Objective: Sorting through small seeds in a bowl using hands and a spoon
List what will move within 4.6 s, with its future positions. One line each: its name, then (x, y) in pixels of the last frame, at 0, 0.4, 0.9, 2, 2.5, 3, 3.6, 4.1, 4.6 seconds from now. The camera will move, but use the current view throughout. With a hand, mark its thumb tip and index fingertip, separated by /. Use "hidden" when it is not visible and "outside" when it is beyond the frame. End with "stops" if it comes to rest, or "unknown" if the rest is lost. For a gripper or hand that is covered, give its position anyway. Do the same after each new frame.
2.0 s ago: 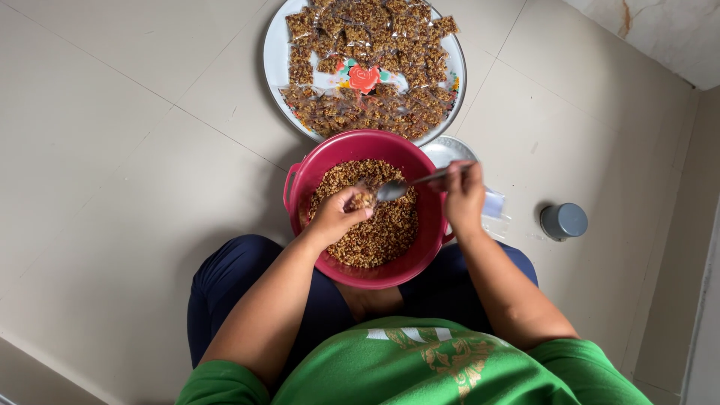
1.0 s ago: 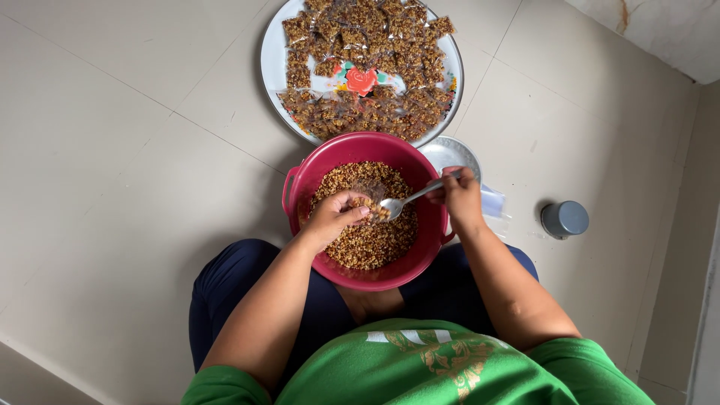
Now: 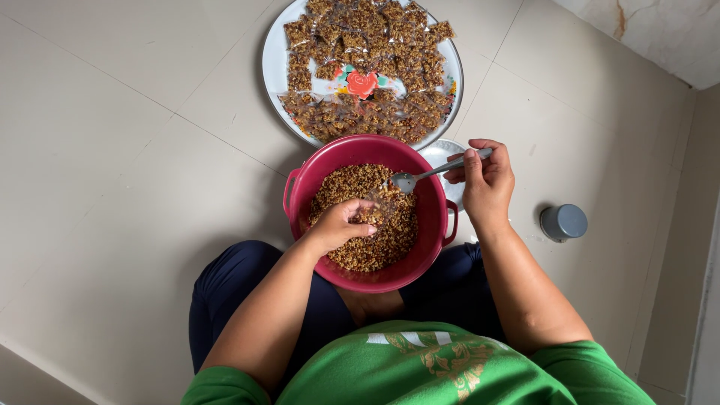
metal spoon: (436, 171) (419, 182) (408, 230) hidden (397, 237) stops
small clear plastic seed bag: (369, 211) (365, 211) (362, 216) (414, 247) (426, 255) (416, 264) (404, 116) (401, 71) (400, 59)
left hand: (372, 229)/(374, 207) (376, 228)/(378, 205) (366, 210)/(368, 206) (409, 231)/(414, 230) (423, 246)/(422, 242) (415, 270)/(414, 259) (268, 187)/(256, 179) (306, 135)/(259, 103) (311, 141)/(259, 108)
right hand: (473, 150)/(474, 144) (454, 174)/(453, 168) (423, 233)/(428, 231) (422, 227)/(422, 232) (431, 243)/(433, 245) (430, 259)/(425, 261) (411, 126)/(407, 123) (388, 92)/(382, 79) (484, 148)/(512, 140)

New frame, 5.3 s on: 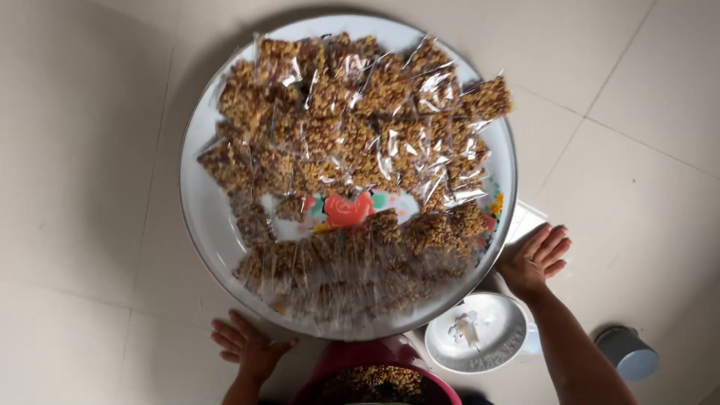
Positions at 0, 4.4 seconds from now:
left hand: (296, 339)/(228, 314) outside
right hand: (494, 261)/(552, 230) (580, 376)/(590, 373)

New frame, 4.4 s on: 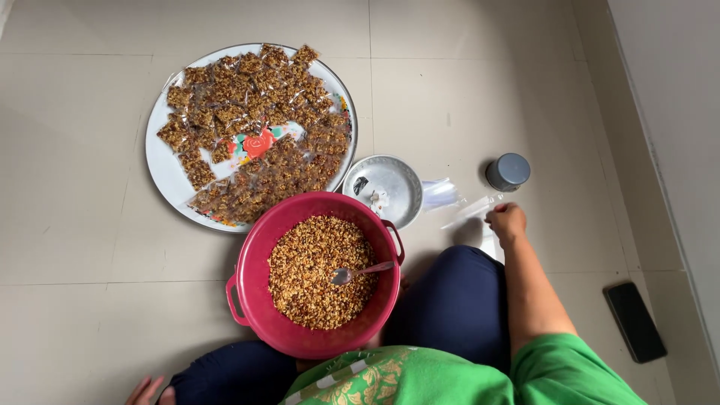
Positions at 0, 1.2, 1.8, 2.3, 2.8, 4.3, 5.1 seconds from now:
small clear plastic seed bag: (472, 210) (305, 308) (323, 295) (328, 295) (319, 315) (318, 312) (319, 331)
left hand: (178, 387)/(164, 370) (287, 293)/(290, 288) (304, 297)/(301, 297) (313, 305)/(315, 298) (322, 312)/(318, 314) (316, 315)/(317, 307) (336, 344)/(333, 303)
right hand: (490, 217)/(495, 210) (389, 245)/(393, 234) (335, 291)/(333, 292) (339, 287)/(342, 288) (324, 318)/(310, 305) (324, 320)/(331, 320) (322, 350)/(329, 342)

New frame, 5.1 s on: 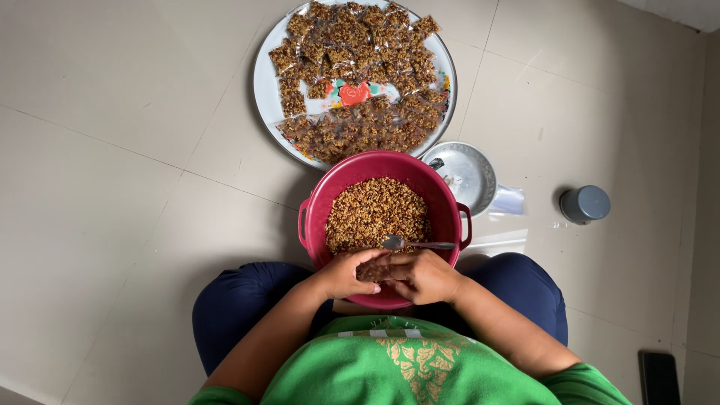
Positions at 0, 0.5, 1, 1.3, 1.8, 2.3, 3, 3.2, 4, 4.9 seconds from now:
metal spoon: (419, 244) (419, 244) (419, 244) (409, 244) (386, 238) (385, 241) (416, 221) (415, 225) (394, 245) (428, 214)
small clear plastic seed bag: (374, 271) (372, 264) (374, 249) (360, 246) (355, 239) (355, 239) (359, 242) stops
left hand: (382, 291)/(387, 255) (374, 276)/(378, 249) (374, 268)/(372, 237) (368, 261)/(365, 232) (366, 254)/(357, 225) (365, 254)/(357, 224) (367, 259)/(360, 226) stops
right hand: (381, 285)/(388, 281) (377, 278)/(375, 271) (394, 252)/(395, 245) (428, 245)/(434, 245) (401, 243)/(401, 236) (406, 224)/(402, 229) (459, 207)/(454, 207) (463, 210)/(458, 210) (439, 228)/(435, 225) (434, 208)/(433, 209)

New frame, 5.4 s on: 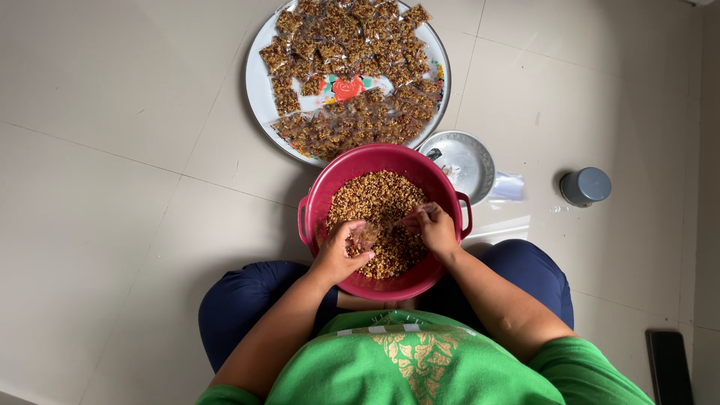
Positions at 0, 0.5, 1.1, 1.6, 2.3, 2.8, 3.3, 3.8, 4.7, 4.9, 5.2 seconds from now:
metal spoon: (407, 218) (420, 204) (431, 213) (425, 222) (395, 236) (410, 214) (397, 227) (436, 190) (405, 213) (418, 206) (420, 219)
left hand: (370, 255)/(362, 223) (368, 252)/(359, 220) (370, 253)/(359, 223) (371, 253)/(362, 221) (376, 261)/(373, 234) (364, 244)/(361, 228) (362, 238)/(359, 222) (366, 237)/(368, 225) (372, 240)/(370, 226) (369, 240)/(365, 227) (360, 230)/(362, 212)
right hand: (417, 207)/(412, 211) (445, 195)/(440, 195) (461, 202)/(454, 202) (443, 214)/(438, 210) (415, 239)/(408, 233) (434, 202)/(426, 201) (416, 213)/(408, 216) (473, 179)/(465, 178) (425, 212)/(419, 209) (456, 217)/(450, 208) (427, 221)/(427, 215)

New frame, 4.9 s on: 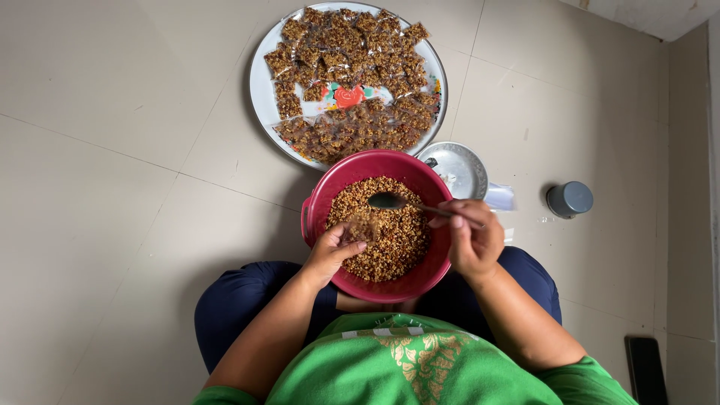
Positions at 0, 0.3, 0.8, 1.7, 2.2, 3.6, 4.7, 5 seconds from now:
metal spoon: (422, 207) (416, 224) (407, 228) stops
small clear plastic seed bag: (360, 230) (360, 225) (362, 234) (378, 253) (378, 255) (370, 127) (317, 113) (314, 111)
left hand: (367, 242)/(363, 230) (361, 231)/(362, 214) (364, 235)/(363, 228) (375, 248)/(373, 246) (378, 248)/(378, 243) (378, 247)/(382, 237) (371, 233)/(375, 226) (370, 235)/(376, 224)
right hand: (458, 218)/(453, 209) (423, 226)/(424, 220) (383, 247)/(390, 233) (380, 250)/(383, 248) (378, 249)/(381, 249) (373, 129)/(377, 129) (334, 126)/(320, 105) (448, 148)/(438, 135)

